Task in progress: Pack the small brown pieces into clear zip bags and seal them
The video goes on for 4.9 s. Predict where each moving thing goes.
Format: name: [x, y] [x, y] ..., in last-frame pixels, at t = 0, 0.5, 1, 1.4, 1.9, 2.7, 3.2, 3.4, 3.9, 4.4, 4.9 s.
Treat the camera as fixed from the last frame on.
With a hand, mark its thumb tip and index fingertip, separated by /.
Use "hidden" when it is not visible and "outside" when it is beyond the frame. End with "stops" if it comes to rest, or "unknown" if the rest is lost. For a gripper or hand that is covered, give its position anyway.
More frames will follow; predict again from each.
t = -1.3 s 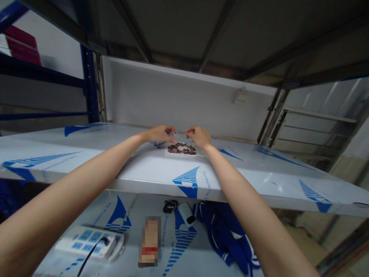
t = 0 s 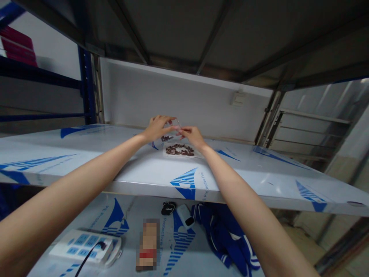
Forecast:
clear zip bag: [171, 133] [172, 135] [170, 139] [170, 139] [141, 138] hidden hidden hidden hidden hidden hidden
clear zip bag: hidden hidden hidden hidden hidden [169, 137] [172, 136] [172, 139] [174, 135] [172, 133] [156, 136]
left hand: [178, 127]/[176, 120] [174, 119]/[172, 121] [176, 127]/[173, 129] [175, 125]/[173, 128] [159, 125]/[150, 131] [176, 128]/[172, 132] [177, 128]/[173, 133] [177, 130]/[173, 134] [181, 135]/[179, 118] [180, 133]/[177, 119] [164, 137]/[162, 128]
right hand: [178, 130]/[175, 132] [178, 126]/[177, 128] [175, 131]/[175, 132] [175, 128]/[174, 129] [202, 145]/[203, 144] [176, 131]/[176, 126] [173, 130]/[170, 135] [177, 132]/[175, 138] [183, 129]/[181, 134] [180, 127]/[177, 133] [164, 152]/[162, 151]

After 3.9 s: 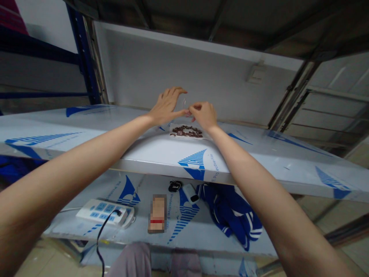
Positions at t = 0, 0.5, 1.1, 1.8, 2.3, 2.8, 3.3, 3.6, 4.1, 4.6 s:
clear zip bag: [180, 114] [179, 112] [161, 116] [158, 118] [170, 120] [167, 120] [163, 121] stops
left hand: [189, 113]/[186, 95] [187, 112]/[184, 96] [170, 117]/[167, 107] [167, 119]/[166, 111] [182, 122]/[182, 117] [179, 120]/[178, 117] [177, 120]/[175, 117] [177, 123]/[177, 122] [177, 118]/[177, 116] [176, 120]/[174, 116]
right hand: [190, 108]/[188, 113] [188, 105]/[184, 113] [170, 133]/[168, 131] [159, 140]/[156, 139] [180, 115]/[180, 113] [181, 118]/[181, 118] [178, 134]/[178, 133] [180, 119]/[180, 119] [182, 120]/[182, 118] [180, 133]/[180, 131]

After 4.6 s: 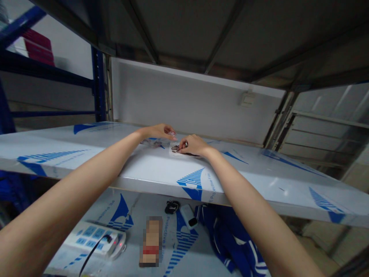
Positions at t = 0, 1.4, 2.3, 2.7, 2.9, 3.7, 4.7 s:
clear zip bag: [163, 141] [163, 141] [166, 140] [166, 140] [168, 140] [177, 137] [179, 133]
left hand: [177, 140]/[175, 136] [177, 140]/[176, 136] [179, 137]/[178, 134] [179, 137]/[176, 132] [182, 139]/[180, 134] [182, 121]/[181, 125] [180, 119]/[178, 119]
right hand: [180, 151]/[179, 150] [178, 151]/[178, 151] [183, 137]/[182, 136] [179, 145]/[179, 146] [182, 133]/[182, 132] [185, 124]/[183, 125] [187, 121]/[190, 117]

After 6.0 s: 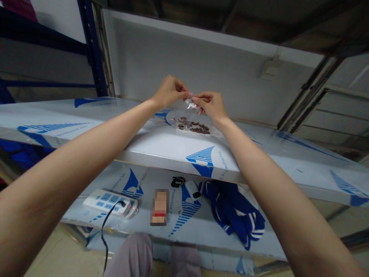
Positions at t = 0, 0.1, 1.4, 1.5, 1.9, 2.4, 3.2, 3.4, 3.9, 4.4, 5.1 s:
clear zip bag: hidden hidden [185, 109] [186, 109] [184, 115] [185, 117] [188, 110] [189, 112] [181, 110] [180, 114] [175, 116]
left hand: [192, 96]/[189, 95] [190, 95]/[186, 96] [188, 105]/[188, 110] [186, 104]/[188, 109] [193, 109]/[191, 112] [192, 111]/[191, 112] [191, 110]/[197, 97] [195, 117]/[197, 98] [188, 112]/[188, 102] [188, 120]/[186, 117] [185, 114]/[183, 109]
right hand: [192, 97]/[191, 101] [194, 96]/[191, 99] [199, 106]/[191, 104] [199, 106]/[191, 104] [191, 102]/[189, 104] [191, 106]/[188, 108] [198, 107]/[195, 110] [197, 107]/[195, 110] [191, 122]/[190, 123] [191, 113]/[191, 111] [187, 126]/[187, 126]

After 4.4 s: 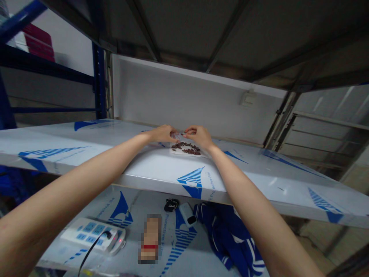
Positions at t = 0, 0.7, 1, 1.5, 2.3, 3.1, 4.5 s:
clear zip bag: [174, 137] [168, 138] [168, 139] [168, 139] [168, 139] [166, 141] [171, 138]
left hand: [180, 142]/[179, 139] [178, 137]/[176, 132] [178, 141]/[178, 138] [179, 138]/[177, 135] [179, 141]/[179, 139] [176, 142]/[175, 138] [183, 136]/[182, 133]
right hand: [183, 136]/[183, 134] [179, 147]/[179, 147] [183, 141]/[183, 141] [182, 138]/[183, 140] [181, 132]/[181, 136] [182, 138]/[184, 139] [184, 123]/[179, 134]

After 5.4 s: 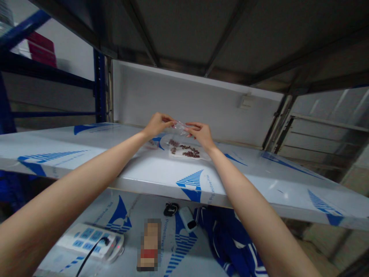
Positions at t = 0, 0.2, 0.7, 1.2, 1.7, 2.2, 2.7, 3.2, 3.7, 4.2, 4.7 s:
clear zip bag: [176, 135] [177, 135] [177, 137] [179, 140] [179, 141] [147, 135] hidden hidden hidden hidden hidden
clear zip bag: hidden hidden hidden hidden hidden hidden [165, 138] [175, 139] [176, 140] [175, 140] [181, 141]
left hand: [177, 122]/[175, 125] [177, 121]/[176, 124] [179, 124]/[178, 125] [183, 128]/[182, 130] [182, 128]/[179, 131] [160, 114]/[157, 116] [172, 133]/[166, 139] [181, 129]/[180, 134] [182, 130]/[179, 136] [181, 131]/[178, 135] [178, 134]/[175, 138]
right hand: [185, 129]/[184, 125] [186, 128]/[185, 126] [186, 130]/[185, 129] [183, 130]/[183, 132] [183, 132]/[184, 134] [205, 142]/[205, 139] [203, 140]/[202, 139] [181, 134]/[180, 131] [181, 133]/[177, 139] [179, 136]/[179, 141] [188, 135]/[186, 139]

